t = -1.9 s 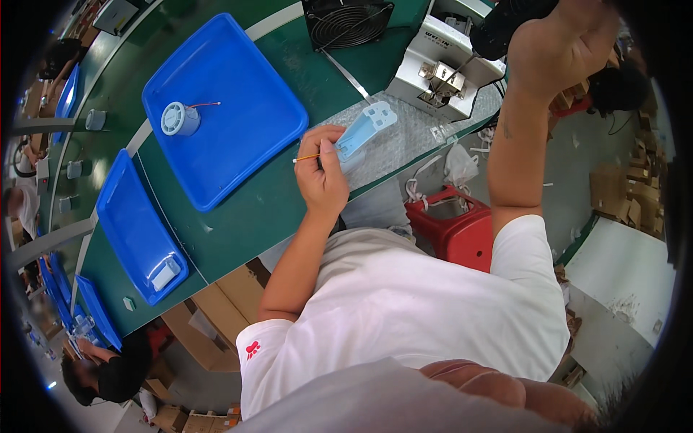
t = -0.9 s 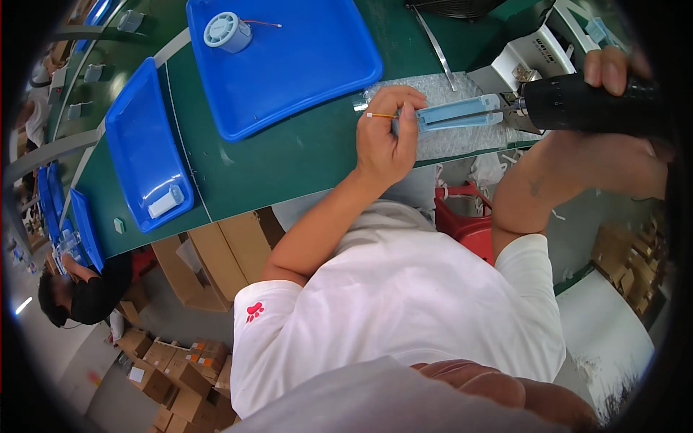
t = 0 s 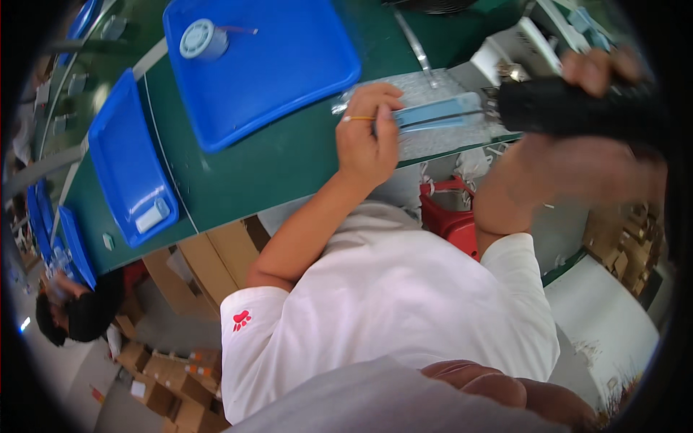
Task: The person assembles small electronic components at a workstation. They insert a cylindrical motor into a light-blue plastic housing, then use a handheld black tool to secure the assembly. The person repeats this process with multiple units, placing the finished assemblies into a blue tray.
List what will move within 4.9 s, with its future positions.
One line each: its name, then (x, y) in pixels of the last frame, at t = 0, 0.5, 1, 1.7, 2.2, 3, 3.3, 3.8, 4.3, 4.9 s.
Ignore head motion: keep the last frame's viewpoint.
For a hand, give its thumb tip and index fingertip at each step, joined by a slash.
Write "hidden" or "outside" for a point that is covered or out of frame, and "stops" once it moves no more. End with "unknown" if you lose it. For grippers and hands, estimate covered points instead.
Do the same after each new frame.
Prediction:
black electric screwdriver: (574, 108) (622, 75) (608, 158) (585, 119) (593, 146) (660, 155) hidden hidden hidden hidden
light-blue housing with attached motor: (433, 114) (413, 123) (428, 124) (440, 127) (448, 134) (404, 87) (365, 79) (340, 90) outside outside
left hand: (382, 106)/(395, 104) (382, 112)/(390, 107) (389, 112)/(394, 108) (391, 111)/(399, 110) (398, 116)/(400, 112) (385, 90)/(388, 88) (347, 76)/(354, 71) (288, 55)/(291, 39) (176, 112)/(159, 98) (219, 134)/(206, 121)

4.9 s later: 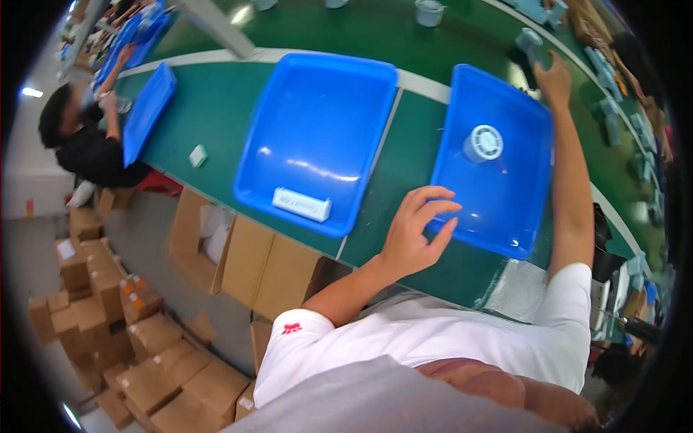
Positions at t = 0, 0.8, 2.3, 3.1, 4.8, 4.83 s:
light-blue housing with attached motor: (536, 51) (544, 63) stops
light-blue plastic housing: (301, 205) (301, 205) (301, 205) hidden (521, 266) (520, 264)
light-blue cylindrical motor: (430, 12) (503, 62) (521, 178) (523, 174) (530, 178) (530, 178)
light-blue cylindrical motor: (336, 2) (336, 2) (406, 162) (508, 198) (500, 186) (500, 186)
left hand: (449, 222)/(455, 210) (425, 88)/(427, 67) (417, 160)/(424, 118) (487, 209)/(512, 178) (483, 190)/(514, 177) (481, 183)/(514, 174)
right hand: (536, 62)/(547, 54) (497, 73)/(505, 40) (500, 187)/(525, 156) (504, 182)/(533, 152) (508, 267)/(531, 242) (508, 267)/(530, 243)

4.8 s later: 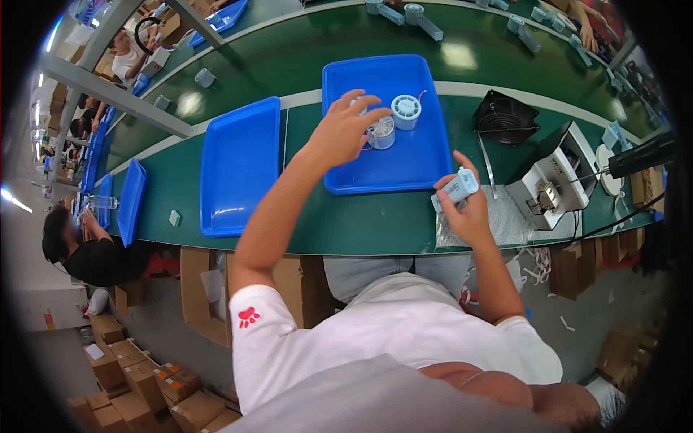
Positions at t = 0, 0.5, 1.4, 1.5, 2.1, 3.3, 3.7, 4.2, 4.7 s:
light-blue plastic housing: (455, 189) (448, 193) (443, 214) (465, 203) (463, 216) (460, 217) (458, 204) (449, 193) (482, 219)
light-blue cylindrical motor: (380, 132) (374, 153) (384, 169) (376, 168) (368, 175) (404, 219) (410, 214) (401, 199) (431, 219)
left hand: (367, 140)/(384, 115) (385, 158)/(368, 137) (410, 184)/(377, 142) (400, 183)/(367, 142) (401, 189)/(354, 148) (432, 245)/(405, 190) (427, 230)/(419, 185) (425, 210)/(405, 169) (450, 232)/(433, 191)
right hand: (437, 195)/(445, 163) (437, 203)/(455, 169) (413, 216)/(447, 202) (443, 213)/(483, 168) (436, 222)/(445, 183) (434, 244)/(442, 226) (431, 226)/(435, 209) (417, 208)/(419, 193) (447, 229)/(445, 205)

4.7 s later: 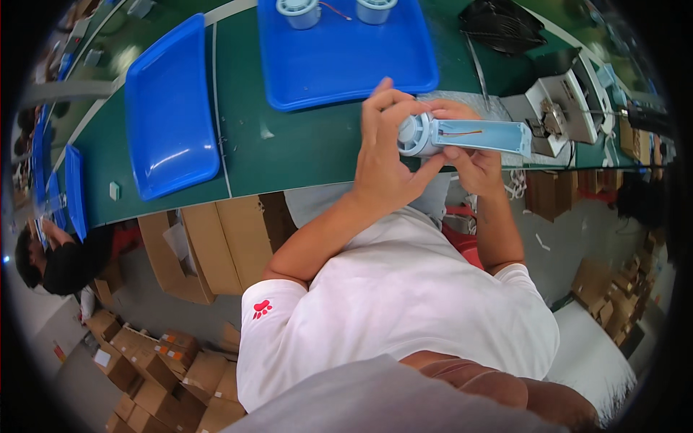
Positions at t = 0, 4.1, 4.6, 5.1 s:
black electric screwdriver: (648, 119) hidden hidden (618, 148)
light-blue plastic housing: (481, 136) (494, 119) (496, 126) (503, 129)
light-blue cylindrical motor: (416, 134) (458, 121) hidden hidden
left hand: (440, 151)/(420, 98) (466, 116)/(474, 113) (468, 117)/(472, 115) (470, 116)/(478, 116)

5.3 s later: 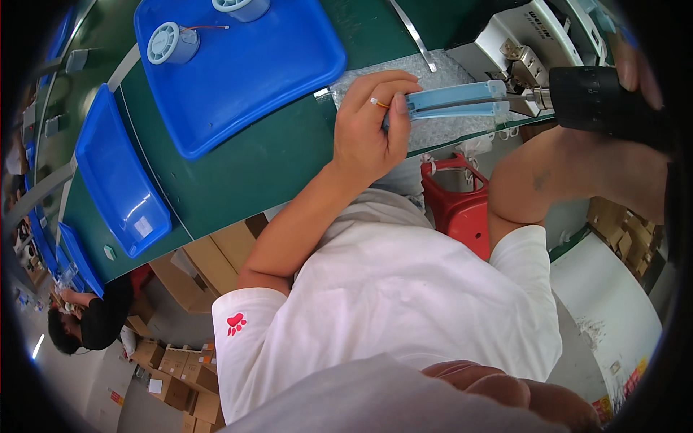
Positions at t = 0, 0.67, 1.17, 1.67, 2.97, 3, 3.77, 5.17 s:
black electric screwdriver: (609, 103) (593, 119) (651, 163) hidden (607, 135) (609, 138) hidden hidden
light-blue plastic housing: (455, 101) (451, 109) (450, 93) (455, 110) (464, 119) (464, 119) (374, 89) outside
light-blue cylindrical motor: hidden hidden (409, 112) hidden hidden hidden (367, 115) hidden
left hand: (397, 92)/(411, 88) (395, 95)/(410, 92) (393, 91)/(406, 85) (396, 101)/(412, 92) (403, 98)/(420, 93) (403, 98)/(421, 93) (344, 68)/(350, 52) (208, 108)/(186, 89)

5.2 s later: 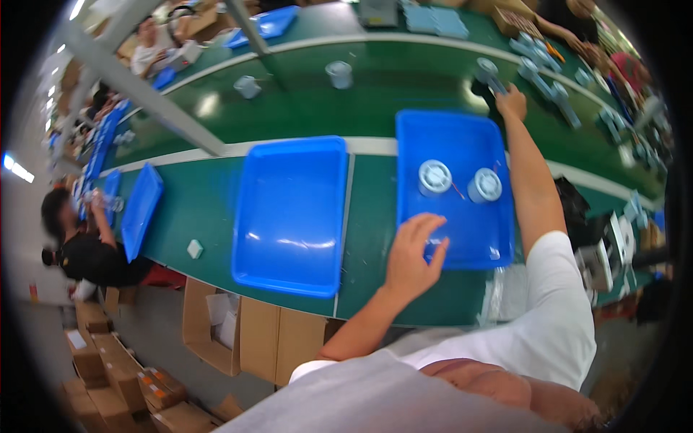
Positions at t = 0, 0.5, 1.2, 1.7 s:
left hand: (440, 241)/(439, 220) (438, 247)/(435, 228) (301, 329)/(281, 328) (335, 333)/(301, 325)
right hand: (490, 91)/(501, 89) (471, 129)/(477, 108) (453, 230)/(451, 209) (378, 313)/(365, 309)

